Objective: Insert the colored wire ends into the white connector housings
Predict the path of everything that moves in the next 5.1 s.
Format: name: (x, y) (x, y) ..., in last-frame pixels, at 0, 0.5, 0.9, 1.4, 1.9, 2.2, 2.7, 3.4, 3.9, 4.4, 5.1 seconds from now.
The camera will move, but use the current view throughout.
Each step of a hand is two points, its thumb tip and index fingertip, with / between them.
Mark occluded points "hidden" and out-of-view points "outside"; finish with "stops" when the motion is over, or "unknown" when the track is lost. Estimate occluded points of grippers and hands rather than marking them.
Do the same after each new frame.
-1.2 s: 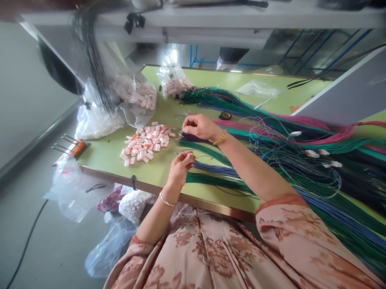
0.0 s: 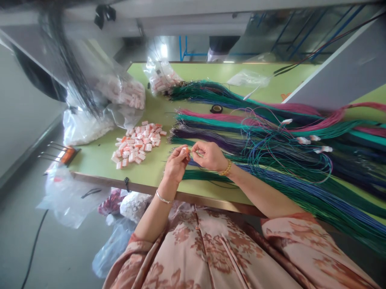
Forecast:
thin teal wire: hidden hidden hidden hidden hidden (205, 127) (193, 125) (179, 128) (193, 146) stops
right hand: (193, 154)/(194, 155) (190, 153)/(193, 156) (193, 142)/(192, 144) (209, 133)/(208, 129) (212, 132)/(210, 134) (206, 129)/(205, 131) (196, 127)/(194, 128) (181, 131)/(181, 132) (195, 149)/(197, 151) (197, 152)/(198, 154) (193, 151)/(194, 154)

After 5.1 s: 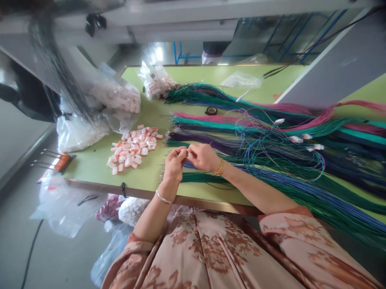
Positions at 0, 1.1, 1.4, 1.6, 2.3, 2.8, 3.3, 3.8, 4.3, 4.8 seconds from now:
white connector housing: (185, 150) (183, 145) (182, 145) (182, 145) (182, 146) (182, 144) (186, 144) (185, 144) (185, 145) (183, 141)
thin pink wire: hidden hidden (201, 117) (200, 115) (172, 121) (183, 137) (190, 145) (189, 145) (189, 145) hidden
left hand: (187, 149)/(184, 149) (184, 144)/(183, 144) (185, 143)/(183, 144) (185, 143)/(184, 144) (185, 144)/(184, 145) (183, 143)/(182, 142) (185, 144)/(184, 142) (186, 145)/(184, 143) (186, 145)/(184, 144) (188, 140)/(185, 139)
right hand: (189, 153)/(190, 157) (194, 127)/(193, 127) (202, 118)/(204, 120) (203, 119)/(202, 120) (175, 125)/(174, 124) (184, 137)/(185, 138) (191, 147)/(194, 147) (191, 148)/(192, 151) (190, 148)/(191, 151) (194, 128)/(194, 130)

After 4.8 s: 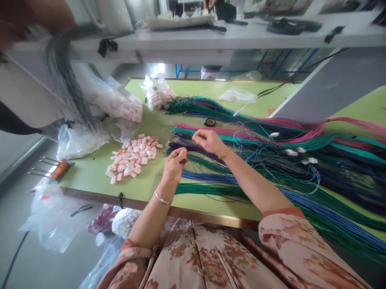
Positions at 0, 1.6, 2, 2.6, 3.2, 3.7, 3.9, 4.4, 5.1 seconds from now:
white connector housing: (183, 152) (186, 153) (187, 154) (186, 153) (189, 152) (191, 154) (190, 153) (190, 154) (186, 152)
thin green wire: hidden (183, 115) (184, 119) (175, 130) (193, 152) (194, 154) (194, 153) (194, 153) (205, 148)
right hand: (194, 139)/(194, 141) (184, 118)/(186, 119) (183, 117)/(184, 115) (178, 132)/(178, 133) (195, 155)/(196, 155) (195, 155)/(195, 157) (196, 155)/(196, 158) (195, 157)/(195, 159) (199, 128)/(198, 129)

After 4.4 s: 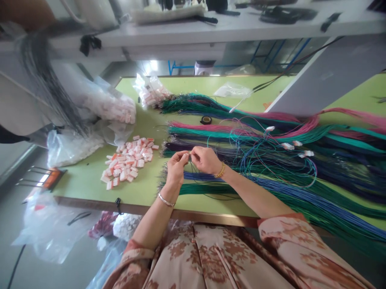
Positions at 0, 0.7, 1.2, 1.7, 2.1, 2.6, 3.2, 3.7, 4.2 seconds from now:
thin green wire: (191, 153) (202, 148) (202, 147) (203, 148) (203, 149) (203, 148) hidden hidden hidden
thin dark green wire: hidden hidden hidden hidden (191, 112) (165, 117) (188, 149) stops
right hand: (192, 157)/(192, 159) (195, 126)/(194, 127) (199, 121)/(197, 122) unknown

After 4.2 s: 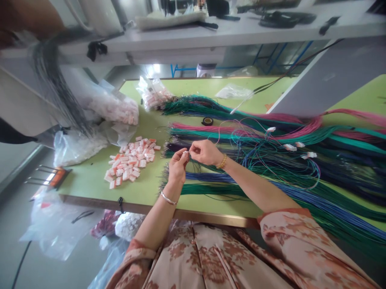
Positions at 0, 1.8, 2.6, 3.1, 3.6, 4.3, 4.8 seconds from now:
black tape roll: (207, 121) hidden (205, 157) (206, 159) (204, 158) (206, 160) (212, 164)
thin pink wire: hidden (205, 142) (208, 139) (214, 138) (213, 137) hidden hidden
left hand: (188, 153)/(186, 150) (192, 154)/(185, 155) (199, 149)/(192, 150) (205, 149)/(198, 151) (199, 149)/(200, 151) (208, 152)/(211, 154) (210, 158)/(214, 161)

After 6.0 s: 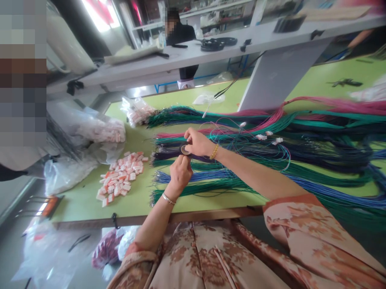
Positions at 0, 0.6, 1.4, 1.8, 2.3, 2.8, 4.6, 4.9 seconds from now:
white connector housing: hidden hidden (188, 154) (189, 155) (181, 157) (180, 160) (195, 145) (252, 123)
black tape roll: (186, 149) (197, 161) (203, 154) (200, 152) (196, 154) (194, 152) (206, 147) (243, 144)
left hand: (186, 161)/(189, 166) (185, 157)/(190, 157) (190, 153)/(192, 148) (193, 156)/(196, 149) (187, 155)/(183, 145) (187, 158)/(182, 149) (185, 155)/(180, 145) (187, 161)/(181, 151)
right hand: (186, 148)/(185, 139) (191, 155)/(191, 158) (201, 166)/(195, 155) (197, 157)/(195, 152) (192, 156)/(192, 156) (189, 156)/(190, 158) (198, 149)/(197, 149) (232, 135)/(229, 137)

